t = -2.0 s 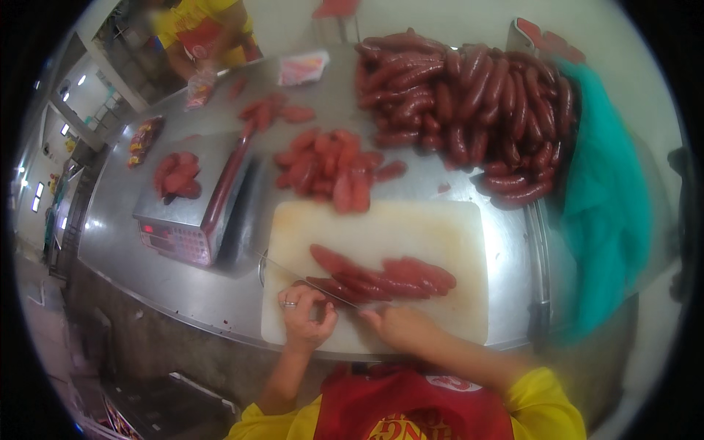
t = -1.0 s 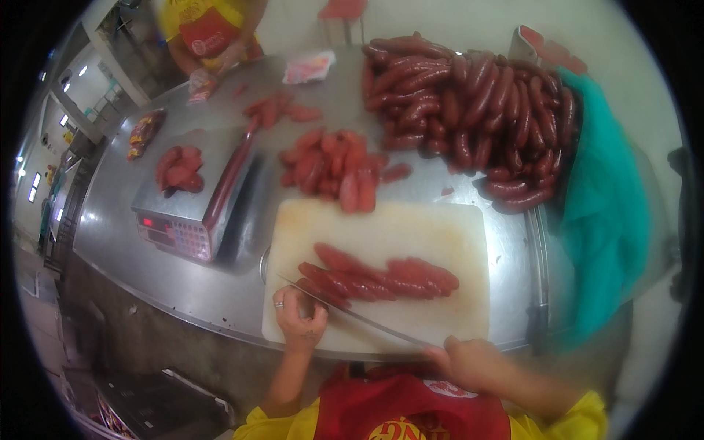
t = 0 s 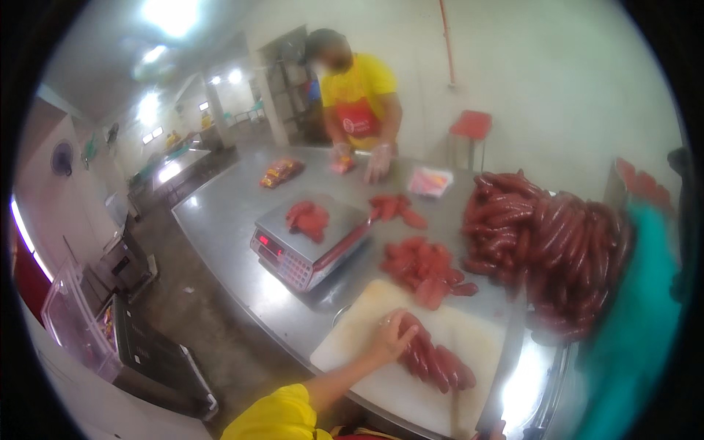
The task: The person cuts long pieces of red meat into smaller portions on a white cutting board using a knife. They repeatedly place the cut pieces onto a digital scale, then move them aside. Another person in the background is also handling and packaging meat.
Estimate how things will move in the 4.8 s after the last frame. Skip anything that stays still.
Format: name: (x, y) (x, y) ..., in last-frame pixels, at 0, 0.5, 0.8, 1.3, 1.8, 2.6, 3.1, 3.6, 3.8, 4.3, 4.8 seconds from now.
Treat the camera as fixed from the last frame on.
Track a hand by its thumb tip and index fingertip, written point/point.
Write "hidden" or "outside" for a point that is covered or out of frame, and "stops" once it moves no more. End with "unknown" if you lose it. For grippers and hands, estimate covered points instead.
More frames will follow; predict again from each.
long knife with wooden handle: (500, 379) (432, 320) (400, 294) (392, 311) (389, 285) (397, 315) (379, 312) (356, 316) (358, 314) (349, 331) (356, 348)
handful of red meat slices: (411, 335) (317, 228) (322, 215) (314, 207) (313, 209) hidden hidden hidden hidden hidden hidden
left hand: (414, 327)/(402, 307) (339, 252)/(347, 236) (335, 235)/(341, 229) (323, 215)/(326, 208) (297, 191)/(303, 196) (307, 220)/(314, 205) (298, 210)/(303, 201) (284, 180)/(289, 176) (277, 172)/(281, 171) (303, 182)/(305, 182) (318, 216)/(322, 205)
right hand: (497, 421)/(475, 439) (412, 371)/(390, 383) (374, 341)/(355, 356) (367, 355)/(334, 366) (370, 327)/(346, 346) (382, 354)/(356, 372) (361, 345)/(333, 359) (329, 347)/(305, 354) (330, 349)/(306, 357) (315, 362)/(294, 366) (317, 376)/(301, 378)

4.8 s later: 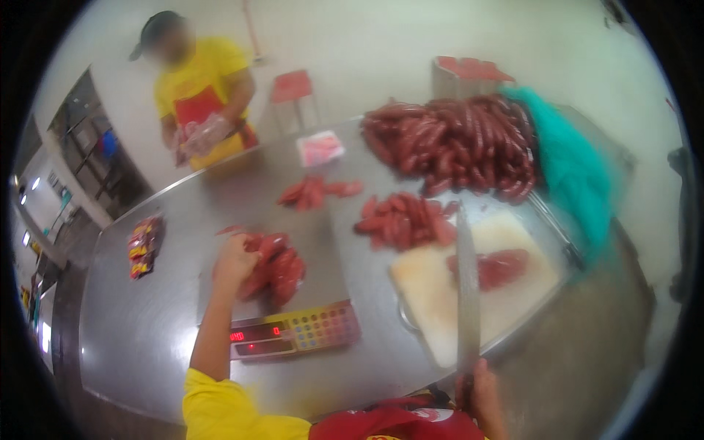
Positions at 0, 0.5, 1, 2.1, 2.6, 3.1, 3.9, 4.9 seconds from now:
long knife with wooden handle: (469, 313) (511, 315) (491, 295) (369, 314) (335, 320) (332, 336) (435, 313) (470, 295)
portion of red meat slices: (272, 267) (258, 263) (265, 266) (273, 261) (269, 268) (268, 271) (258, 266) (258, 266)
left hand: (262, 254)/(253, 239) (372, 230)/(366, 223) (252, 249)/(247, 239) (266, 237)/(265, 228) (269, 243)/(270, 232) (265, 238)/(265, 229) (318, 213)/(316, 207) (298, 244)/(289, 243)
right hand: (484, 359)/(461, 384) (518, 357)/(491, 381) (504, 333)/(488, 361) (407, 344)/(396, 381) (363, 327)/(361, 367) (355, 333)/(357, 374) (456, 330)/(442, 367) (492, 320)/(480, 352)

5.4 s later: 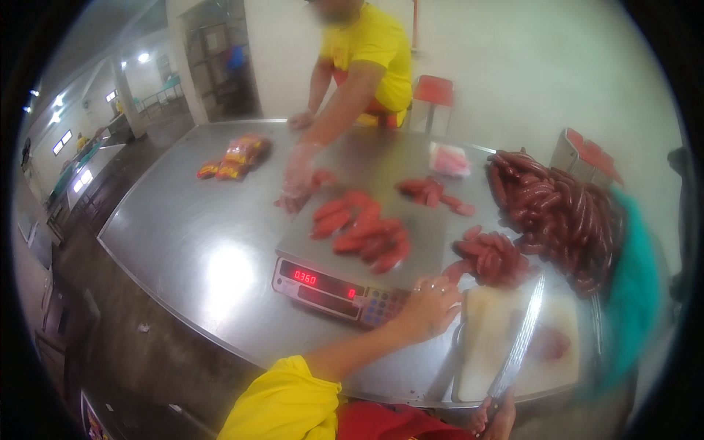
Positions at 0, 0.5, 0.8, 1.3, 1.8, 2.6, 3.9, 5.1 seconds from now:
long knife with wooden handle: (517, 354) (511, 361) (507, 363) (479, 340) (400, 316) (506, 359) (473, 337) (463, 330)
portion of red meat slices: (361, 229) (361, 229) (360, 226) (366, 229) (366, 224) (365, 233) (320, 221) (291, 216)
left hand: (457, 307)/(457, 298) (430, 282)/(430, 275) (391, 249)/(385, 228) (367, 237)/(362, 236) (366, 239)/(367, 231) (480, 319)/(476, 303) (322, 184)/(319, 184) (297, 250)/(275, 212)
right hand: (518, 383)/(489, 408) (511, 393)/(478, 411) (505, 394)/(474, 417) (489, 375)/(454, 400) (424, 349)/(407, 384) (517, 383)/(487, 411) (470, 383)/(440, 404) (468, 359)/(433, 379)

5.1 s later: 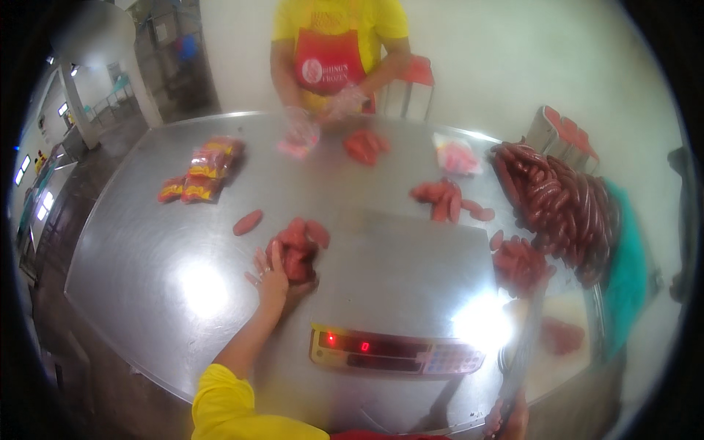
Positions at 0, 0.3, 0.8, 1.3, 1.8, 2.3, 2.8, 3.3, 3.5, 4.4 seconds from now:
long knife with wooden handle: (521, 357) (520, 348) (549, 363) (573, 351) (587, 342) (585, 335) (586, 328) (587, 335) (587, 336) (580, 345)
portion of red meat slices: (297, 250) (295, 218) (272, 219) (269, 212) stops
heap of red meat slices: hidden hidden hidden hidden hidden hidden hidden (542, 251) (537, 251) (429, 279)
left hand: (308, 286)/(272, 243) (321, 230)/(323, 207) (289, 203)/(285, 196) (508, 332)/(517, 315) (470, 269)/(476, 253) (493, 260)/(495, 242) (495, 294)/(492, 281) (539, 257)/(531, 250) (532, 262)/(530, 252) (447, 264)/(421, 247)
right hand: (529, 382)/(502, 406) (532, 373)/(501, 400) (552, 386)/(520, 403) (571, 380)/(544, 398) (589, 368)/(568, 384) (589, 359)/(570, 375) (590, 353)/(569, 372) (588, 360)/(569, 375) (588, 362)/(567, 378) (582, 370)/(559, 387)

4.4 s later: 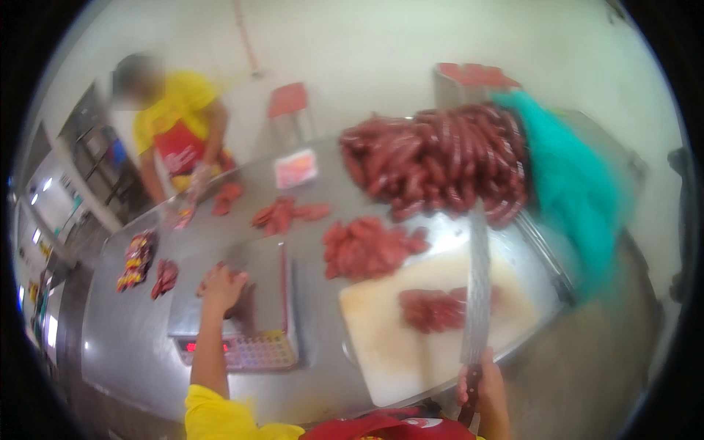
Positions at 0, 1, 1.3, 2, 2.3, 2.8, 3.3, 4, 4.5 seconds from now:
long knife with wooden handle: (476, 313) (520, 313) (514, 310) (494, 311) (464, 305) (439, 317) (436, 321) (289, 336) (248, 344)
left hand: (247, 275)/(229, 268) (385, 242)/(387, 234) (394, 247)/(398, 235) (216, 268)/(211, 260) (197, 276)/(195, 273) (136, 292)/(136, 281) (214, 297)/(206, 284) (198, 283)/(198, 271) (204, 280)/(207, 266)
right hand: (493, 346)/(463, 375) (530, 346)/(502, 368) (524, 346)/(497, 369) (507, 347)/(480, 371) (482, 350)/(456, 376) (459, 358)/(434, 385) (453, 365)/(429, 390) (324, 354)/(324, 392) (267, 341)/(272, 380)

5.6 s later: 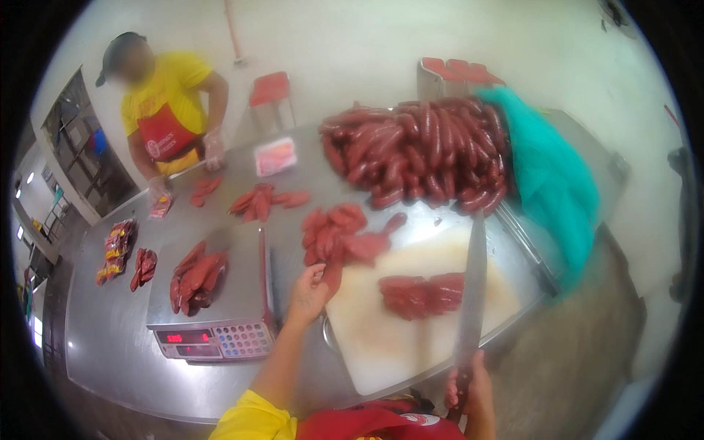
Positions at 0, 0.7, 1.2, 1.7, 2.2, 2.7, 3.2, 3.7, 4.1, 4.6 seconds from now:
long knife with wooden handle: (470, 319) (490, 299) (453, 279) (418, 297) (400, 308) (423, 298) (395, 281) (397, 285) (409, 289) (393, 290)
heap of red meat slices: (198, 278) (198, 278) (198, 278) (198, 278) (191, 280) (179, 273) (189, 245) (180, 255) (171, 245) (189, 235)
left hand: (326, 284)/(325, 268) (334, 261)/(329, 252) (291, 302)/(281, 288) (257, 322)/(240, 306) (228, 263)/(223, 245) (208, 313)/(174, 271) (214, 262)/(211, 242) (201, 234)/(198, 233) (177, 283)/(154, 243) (190, 252)/(170, 231)
right hand: (486, 350)/(454, 377) (508, 326)/(481, 352) (475, 314)/(452, 344) (444, 338)/(424, 367) (423, 351)/(398, 379) (435, 356)/(408, 383) (412, 327)/(386, 357) (412, 329)/(387, 362) (420, 335)/(396, 366) (411, 334)/(384, 365)

